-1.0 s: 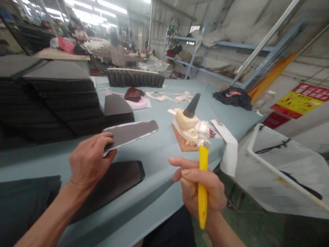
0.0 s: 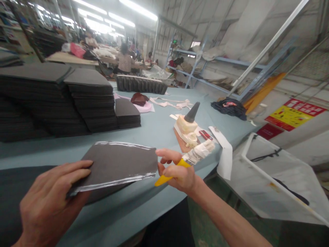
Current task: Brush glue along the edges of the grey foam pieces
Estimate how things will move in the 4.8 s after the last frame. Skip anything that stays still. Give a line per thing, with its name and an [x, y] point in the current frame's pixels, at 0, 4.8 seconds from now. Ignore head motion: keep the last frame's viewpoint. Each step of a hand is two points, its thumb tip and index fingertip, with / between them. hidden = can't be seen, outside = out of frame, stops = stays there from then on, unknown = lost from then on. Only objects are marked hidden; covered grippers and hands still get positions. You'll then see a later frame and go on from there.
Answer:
dark fabric piece: [13, 192] outside

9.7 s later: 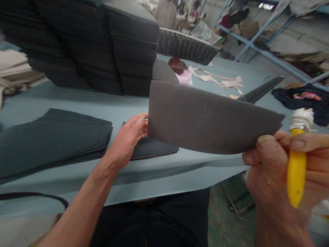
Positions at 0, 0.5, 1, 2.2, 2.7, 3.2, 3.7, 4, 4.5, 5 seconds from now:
yellow-handled glue brush: [298, 154] [214, 132] [192, 135] hidden [171, 152] [158, 135] [188, 131] [188, 134] [187, 136] [186, 138]
grey foam piece: [211, 119] [144, 114] [147, 131] [150, 137] [131, 151] [119, 136] [147, 132] [150, 133] [149, 136] [149, 137]
left hand: [148, 117]/[154, 119] [107, 123]/[89, 105] [117, 131]/[117, 129] [114, 142]/[121, 139] [95, 158]/[102, 155] [89, 142]/[90, 138] [114, 133]/[120, 129] [121, 134]/[126, 131] [120, 136]/[125, 133] [122, 137]/[126, 134]
right hand: [249, 142]/[280, 150] [190, 121]/[210, 128] [175, 133]/[186, 132] unknown

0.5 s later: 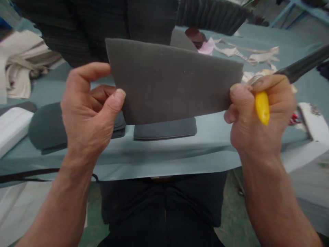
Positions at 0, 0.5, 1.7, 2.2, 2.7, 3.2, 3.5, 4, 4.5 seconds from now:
yellow-handled glue brush: [261, 100] [216, 113] hidden [196, 128] [184, 109] [213, 109] [212, 112] [211, 115] [209, 117]
grey foam piece: [172, 81] [166, 110] [171, 114] [151, 128] [139, 113] [166, 111] [168, 113] [167, 115] [167, 117]
left hand: [132, 92]/[112, 72] [136, 108]/[136, 106] [135, 119]/[140, 117] [117, 135]/[123, 133] [110, 120]/[110, 116] [133, 112]/[138, 108] [138, 113]/[143, 111] [138, 116]/[142, 113] [140, 117]/[143, 114]
right hand: [228, 89]/[252, 97] [196, 112]/[208, 111] unknown

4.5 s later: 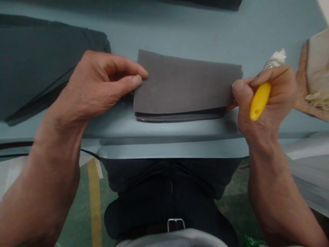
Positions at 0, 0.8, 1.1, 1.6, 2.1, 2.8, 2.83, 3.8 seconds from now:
yellow-handled glue brush: [266, 88] [266, 89] [267, 90] [266, 90] [266, 90] [264, 92] [264, 91] [263, 94]
left hand: [141, 81]/[145, 76] [142, 85]/[143, 77] [142, 85]/[144, 78] [146, 84]/[143, 78] [143, 86]/[143, 80] [148, 85]/[145, 82] [149, 85]/[145, 82] [145, 89]/[146, 77]
right hand: [231, 85]/[251, 86] [234, 87]/[253, 89] [233, 86]/[254, 90] [238, 88]/[251, 88] [236, 89]/[248, 88] [237, 88]/[246, 89] [237, 88]/[246, 89] [234, 91]/[246, 94]

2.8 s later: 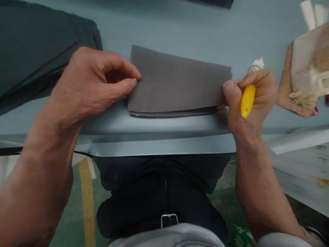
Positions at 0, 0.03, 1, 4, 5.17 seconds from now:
yellow-handled glue brush: [251, 91] [251, 90] [250, 93] [244, 90] [240, 91]
grey foam piece: [178, 82] [178, 82] [181, 84] [222, 87] [235, 85]
right hand: [227, 87]/[235, 87] [227, 86]/[235, 87] [224, 90]/[235, 93] [218, 91]/[230, 90] [215, 93]/[229, 91]

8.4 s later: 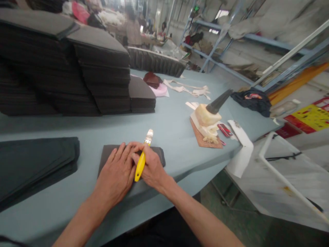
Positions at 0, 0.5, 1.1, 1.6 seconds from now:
left hand: [133, 165]/[137, 148] [127, 162]/[125, 146] [127, 160]/[123, 147] [125, 160]/[124, 146]
right hand: [134, 155]/[132, 154] [133, 157]/[129, 154] [137, 161]/[136, 155] [134, 160]/[135, 154]

